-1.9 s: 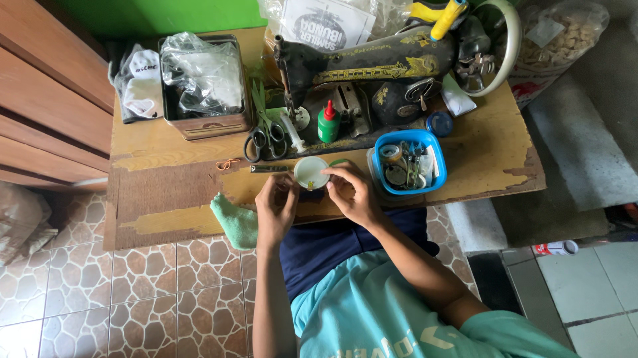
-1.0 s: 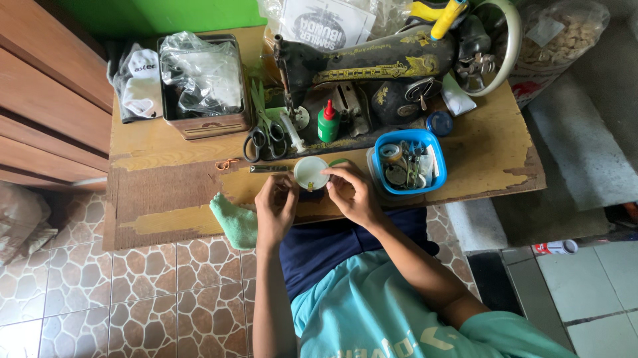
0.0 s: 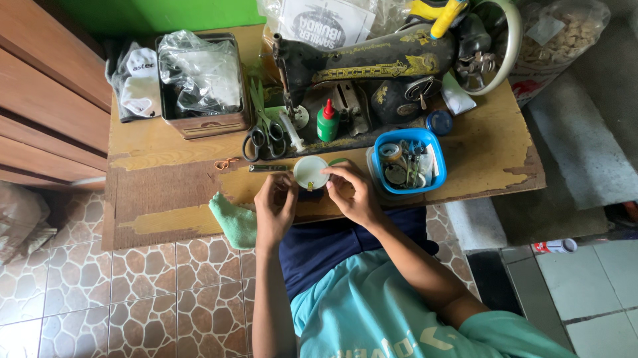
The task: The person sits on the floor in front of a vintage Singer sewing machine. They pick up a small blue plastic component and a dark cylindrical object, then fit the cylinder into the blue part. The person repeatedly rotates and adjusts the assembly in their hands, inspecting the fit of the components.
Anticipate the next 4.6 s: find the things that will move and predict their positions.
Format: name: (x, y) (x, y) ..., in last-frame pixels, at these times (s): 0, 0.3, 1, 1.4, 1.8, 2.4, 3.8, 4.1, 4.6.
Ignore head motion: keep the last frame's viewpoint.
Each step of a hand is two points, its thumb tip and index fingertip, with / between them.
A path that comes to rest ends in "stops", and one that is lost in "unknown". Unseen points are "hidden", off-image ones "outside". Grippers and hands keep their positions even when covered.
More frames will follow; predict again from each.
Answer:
left hand: (295, 185)/(290, 180) (295, 185)/(291, 182) (297, 185)/(290, 163) (298, 186)/(294, 164) (298, 186)/(294, 164) (298, 187)/(295, 161) (312, 193)/(295, 162) (313, 194)/(297, 164) (311, 193)/(298, 166)

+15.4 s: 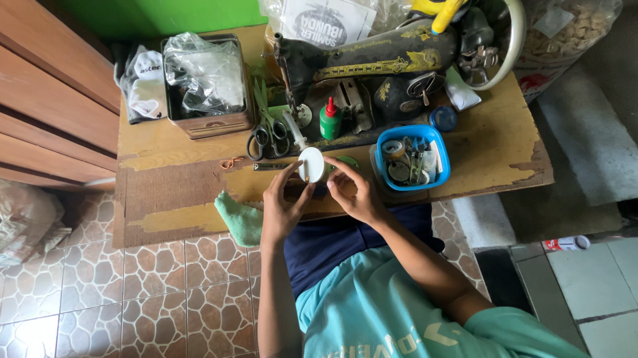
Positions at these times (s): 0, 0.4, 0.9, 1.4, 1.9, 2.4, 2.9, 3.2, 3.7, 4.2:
right hand: (329, 184)/(326, 158) (328, 185)/(326, 158) (329, 185)/(326, 158) (328, 186)/(326, 159) (328, 185)/(326, 158) (327, 185)/(324, 162) (329, 186)/(321, 167) (328, 186)/(320, 173) (328, 186)/(319, 181) (326, 187)/(318, 182)

